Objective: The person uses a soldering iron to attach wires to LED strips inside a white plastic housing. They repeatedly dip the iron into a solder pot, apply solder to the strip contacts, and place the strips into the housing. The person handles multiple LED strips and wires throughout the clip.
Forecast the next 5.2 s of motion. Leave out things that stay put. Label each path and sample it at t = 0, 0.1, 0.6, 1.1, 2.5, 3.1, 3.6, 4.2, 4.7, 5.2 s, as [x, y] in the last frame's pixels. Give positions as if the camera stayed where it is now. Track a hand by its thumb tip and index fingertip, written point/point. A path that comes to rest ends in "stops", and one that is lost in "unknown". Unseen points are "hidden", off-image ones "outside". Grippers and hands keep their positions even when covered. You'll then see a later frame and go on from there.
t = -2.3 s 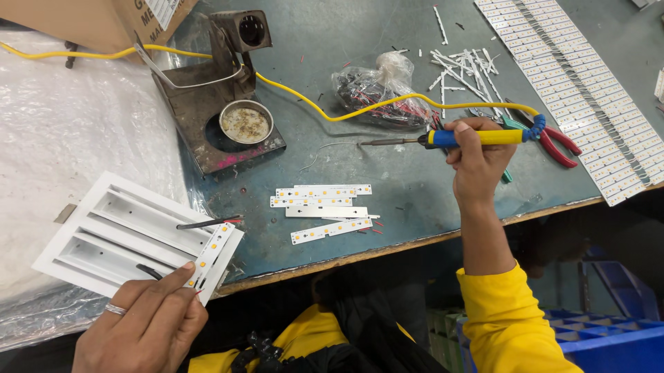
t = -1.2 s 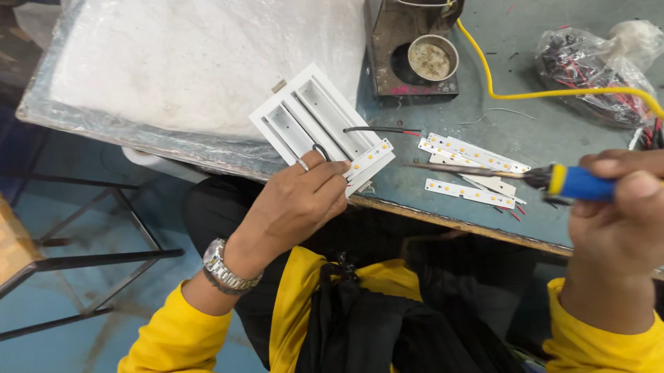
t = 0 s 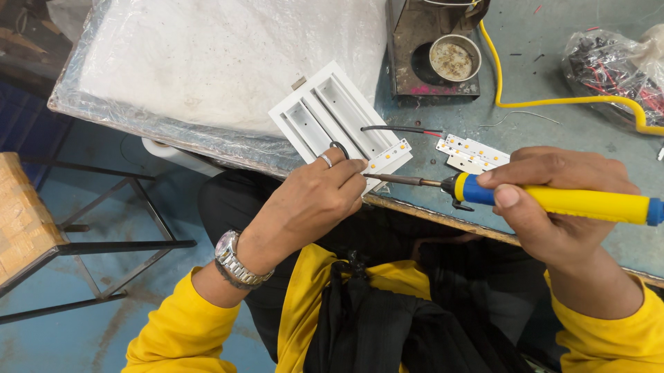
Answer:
yellow and blue soldering iron: [508, 194] [510, 193] [505, 192] [506, 191] [503, 173] [500, 200] [493, 204] [508, 214] [518, 192] [464, 199]
white LED strip: [385, 159] [385, 158] [383, 157] [383, 156] [380, 155] [366, 175] [364, 177] [353, 185] [356, 205] [345, 191]
left hand: [356, 196]/[353, 185] [356, 196]/[352, 184] [354, 194]/[352, 183] [353, 192]/[351, 181] [350, 191]/[349, 181] [333, 214]/[332, 202] [332, 215]/[332, 203] [319, 228]/[319, 216] [331, 228]/[324, 223] [312, 206]/[297, 215]
right hand: [494, 183]/[494, 172] [500, 184]/[499, 174] [490, 182]/[491, 172] [496, 180]/[496, 173] [487, 163]/[485, 157] [481, 194]/[479, 183] [474, 195]/[473, 186] [509, 207]/[504, 194] [509, 238]/[538, 196] [442, 243]/[459, 179]

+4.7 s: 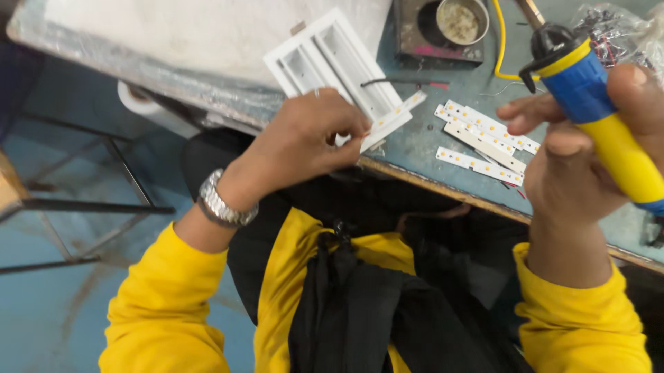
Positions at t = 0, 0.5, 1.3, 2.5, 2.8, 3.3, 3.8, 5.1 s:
yellow and blue soldering iron: [581, 93] [562, 53] [546, 24] [450, 101] [456, 66] [452, 67] [454, 65] [448, 73]
white LED strip: [392, 117] [390, 89] [361, 94] [393, 124] stops
left hand: [362, 142]/[355, 136] [349, 108]/[332, 117] [338, 86]/[331, 79] [374, 119]/[367, 116] [368, 122]/[373, 116] [369, 124]/[361, 122] [365, 126]/[364, 121] [371, 128]/[358, 128]
right hand: [561, 145]/[603, 96] [521, 114]/[556, 34] [482, 102]/[510, 62] [399, 139]/[423, 129] [406, 128]/[434, 95] [404, 125]/[437, 93] [406, 124]/[442, 90] [406, 126]/[440, 95]

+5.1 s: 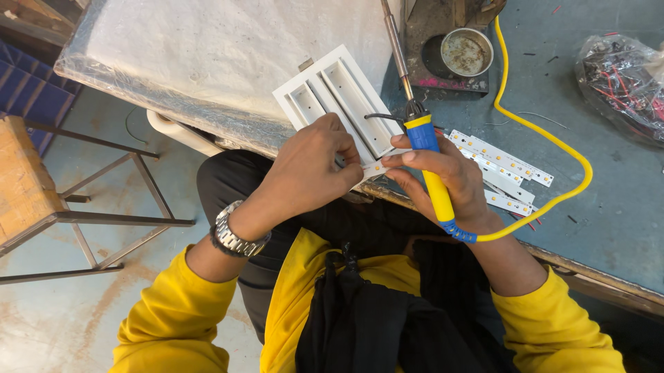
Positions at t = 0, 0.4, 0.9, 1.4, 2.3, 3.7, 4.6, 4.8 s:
yellow and blue soldering iron: [420, 131] [426, 122] [420, 106] [423, 105] [424, 111] [419, 113] [413, 118] [410, 120]
white LED strip: [373, 169] [378, 166] [371, 155] [370, 155] [370, 157] [366, 156] stops
left hand: [356, 171]/[346, 170] [355, 174]/[347, 172] [352, 166]/[346, 163] [349, 168]/[342, 167] [348, 167]/[341, 164] [346, 166]/[336, 162] [343, 168]/[334, 162] [341, 170]/[334, 164]
right hand: [387, 170]/[409, 153] [392, 167]/[417, 144] [388, 152]/[407, 128] [389, 156]/[411, 130] [390, 160]/[413, 136] [385, 161]/[407, 136] [381, 162]/[403, 137] [380, 163]/[399, 140]

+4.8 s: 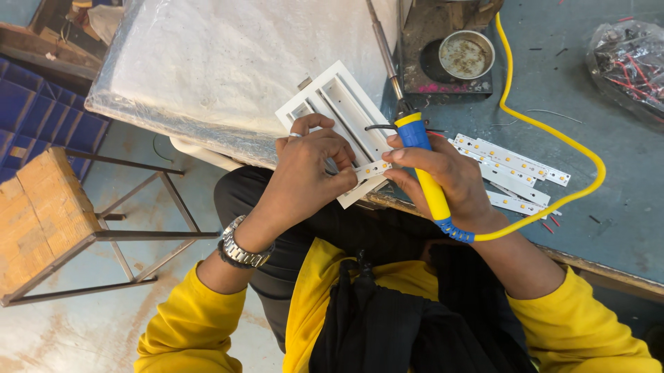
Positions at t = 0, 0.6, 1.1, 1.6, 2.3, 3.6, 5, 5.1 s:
yellow and blue soldering iron: [412, 131] [417, 136] [422, 136] [612, 206] [493, 222] [481, 208] outside outside
right hand: [387, 173]/[401, 151] [392, 178]/[408, 158] [395, 180]/[415, 157] [605, 250]/[620, 226] [472, 211]/[478, 200] [449, 193]/[455, 190] outside/[657, 122] outside/[652, 121]

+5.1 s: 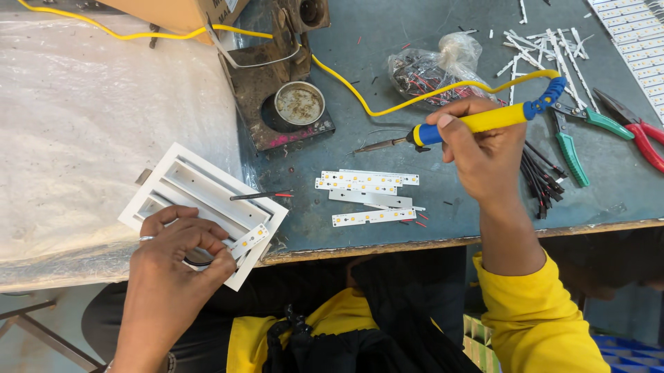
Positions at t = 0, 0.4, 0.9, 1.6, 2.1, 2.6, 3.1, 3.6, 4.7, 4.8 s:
yellow and blue soldering iron: [456, 127] [451, 127] [458, 129] [373, 217] [348, 223] [350, 215] [340, 212] [343, 208] [338, 191] [338, 191]
left hand: [225, 259]/[216, 253] [226, 256]/[217, 253] [226, 253]/[215, 252] [229, 246]/[220, 244] stops
right hand: [446, 118]/[437, 123] [441, 118]/[433, 124] [456, 117]/[448, 122] [370, 206]/[366, 203] [333, 215]/[330, 211] [340, 205]/[333, 201] [325, 205]/[321, 203] [332, 202]/[326, 198] [325, 185]/[325, 191] [323, 185]/[322, 190]

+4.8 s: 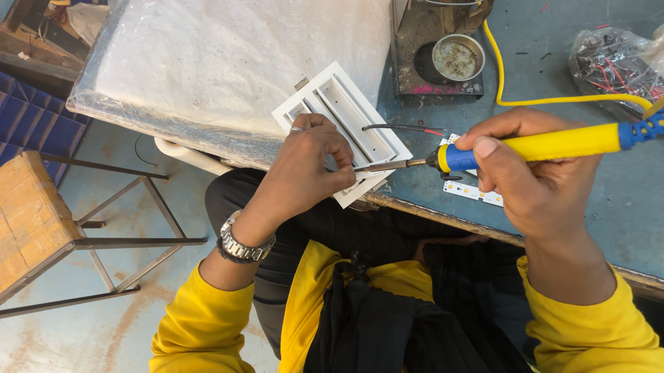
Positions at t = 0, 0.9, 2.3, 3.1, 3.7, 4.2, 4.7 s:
yellow and blue soldering iron: [493, 153] [496, 153] [498, 153] [656, 143] outside [641, 115] [581, 7]
right hand: [483, 140]/[472, 148] [488, 141]/[477, 149] [494, 139]/[482, 141] outside/[644, 146] outside [615, 108]/[627, 82] [562, 9]/outside

